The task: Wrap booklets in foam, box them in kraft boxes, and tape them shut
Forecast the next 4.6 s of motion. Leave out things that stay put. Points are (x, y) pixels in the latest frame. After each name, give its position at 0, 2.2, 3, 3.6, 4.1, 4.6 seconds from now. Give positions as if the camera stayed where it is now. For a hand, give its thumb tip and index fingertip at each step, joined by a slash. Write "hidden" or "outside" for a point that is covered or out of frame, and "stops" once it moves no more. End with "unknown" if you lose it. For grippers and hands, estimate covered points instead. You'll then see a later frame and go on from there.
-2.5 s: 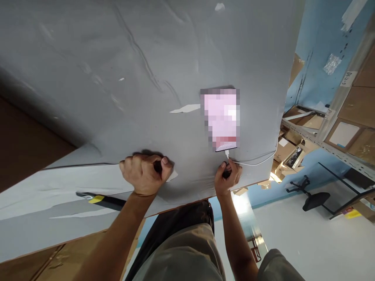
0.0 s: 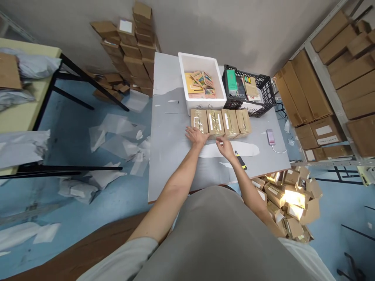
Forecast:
taped kraft box with white label: (199, 122) (210, 162) (233, 157) (264, 142) (262, 139) (260, 137)
right hand: (215, 141)/(214, 139) (226, 168)/(224, 165) (247, 160)/(246, 156) (271, 147)/(271, 146) stops

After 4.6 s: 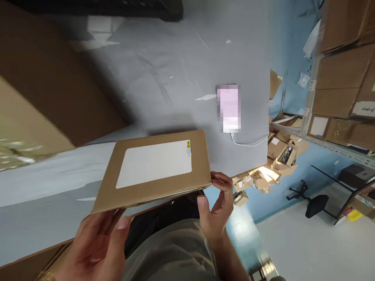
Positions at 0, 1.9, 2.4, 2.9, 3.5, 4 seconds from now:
taped kraft box with white label: (156, 172) (25, 235) outside (4, 260) outside (8, 250)
left hand: (124, 225)/(105, 203) outside outside outside outside outside
right hand: (197, 198)/(210, 185) (66, 245)/(90, 211) outside/(60, 239) (50, 258)/(80, 223) (35, 280)/(66, 241) (61, 253)/(83, 225)

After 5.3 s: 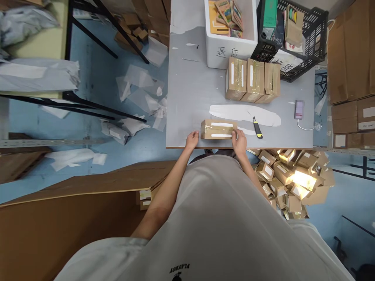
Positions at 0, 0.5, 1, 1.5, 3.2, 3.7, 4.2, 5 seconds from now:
taped kraft box with white label: (219, 130) (227, 128) (214, 129) (230, 131) (216, 130) (217, 127) (217, 127) (214, 129)
right hand: (234, 131)/(231, 129) (237, 129)/(236, 129) (224, 131)/(223, 130) (246, 130)/(246, 128) (231, 130)/(230, 129) (200, 144)/(199, 133) (225, 120)/(227, 117) (220, 132)/(220, 130)

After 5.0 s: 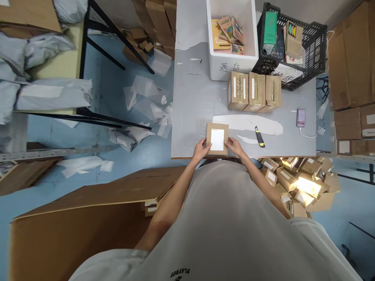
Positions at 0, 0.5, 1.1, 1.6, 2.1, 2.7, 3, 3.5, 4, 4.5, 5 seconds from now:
taped kraft box with white label: (217, 138) (220, 131) (218, 132) (218, 132) (218, 132) (220, 129) (222, 129) (220, 141) stops
row of three taped kraft boxes: (255, 91) (255, 91) (254, 92) (240, 91) (229, 87) (229, 84) stops
black and yellow utility knife: (259, 137) (259, 137) (259, 137) (259, 137) (259, 137) (256, 132) (246, 129) (240, 141) (224, 146) (215, 142) (211, 141)
left hand: (211, 143)/(208, 136) (215, 142)/(223, 138) (239, 100)/(225, 94) (223, 101)/(217, 95) (213, 97)/(203, 94) (213, 135)/(201, 124) (214, 138)/(204, 124) (211, 148)/(202, 134) (210, 137)/(210, 132) (211, 149)/(210, 137) (211, 150)/(210, 137)
right hand: (224, 142)/(224, 139) (229, 140)/(230, 139) (269, 104)/(274, 105) (253, 105)/(255, 102) (248, 105)/(258, 102) (254, 137)/(256, 133) (245, 129)/(243, 129) (238, 143)/(238, 143) (223, 148)/(224, 146) (217, 143)/(217, 141) (217, 141)/(215, 140)

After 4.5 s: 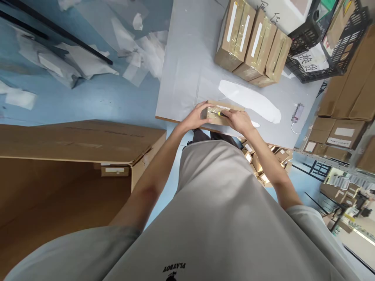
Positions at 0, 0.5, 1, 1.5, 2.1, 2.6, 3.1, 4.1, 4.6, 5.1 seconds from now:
taped kraft box with white label: (221, 113) (220, 114) (225, 115) (211, 114) (228, 117) stops
black and yellow utility knife: (223, 115) (219, 112) (254, 120) (242, 125) (252, 118) (236, 128) (224, 127) (223, 126) (225, 134) (223, 127)
left hand: (213, 121)/(214, 107) (213, 122)/(214, 107) (213, 121)/(213, 108) (194, 116)/(192, 102) (213, 112)/(212, 107) (224, 113)/(222, 109) (225, 113)/(221, 108) (225, 114)/(221, 108) stops
right hand: (223, 117)/(221, 113) (224, 114)/(219, 112) (254, 122)/(250, 121) (237, 117)/(235, 122) (245, 116)/(244, 117) (235, 132)/(235, 123) (226, 132)/(226, 122) (226, 132)/(225, 123) (229, 141)/(225, 134) (226, 134)/(223, 125)

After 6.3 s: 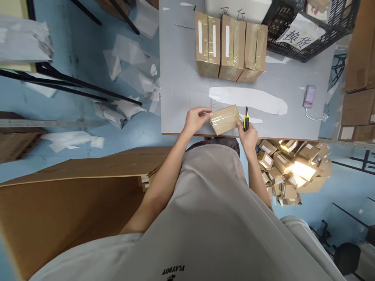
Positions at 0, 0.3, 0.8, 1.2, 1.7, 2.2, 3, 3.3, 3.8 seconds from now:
taped kraft box with white label: (225, 119) (225, 120) (226, 119) (226, 120) (225, 117) (225, 117) (225, 119) (223, 119) (210, 120)
black and yellow utility knife: (246, 120) (244, 126) (244, 125) (244, 126) (241, 125) (240, 125) (239, 130) (244, 135) (233, 121)
left hand: (213, 115)/(212, 112) (215, 124)/(214, 108) (212, 120)/(215, 105) (213, 116)/(216, 106) (236, 127)/(243, 120) (236, 126)/(242, 120) (235, 126)/(240, 123) (232, 126)/(237, 120) (190, 121)/(193, 110)
right hand: (237, 123)/(241, 126) (237, 125)/(240, 131) (237, 123)/(240, 130) (237, 125)/(239, 132) (241, 128)/(241, 121) (240, 128)/(243, 122) (240, 138)/(241, 133) (242, 138)/(243, 137) (232, 117)/(230, 122)

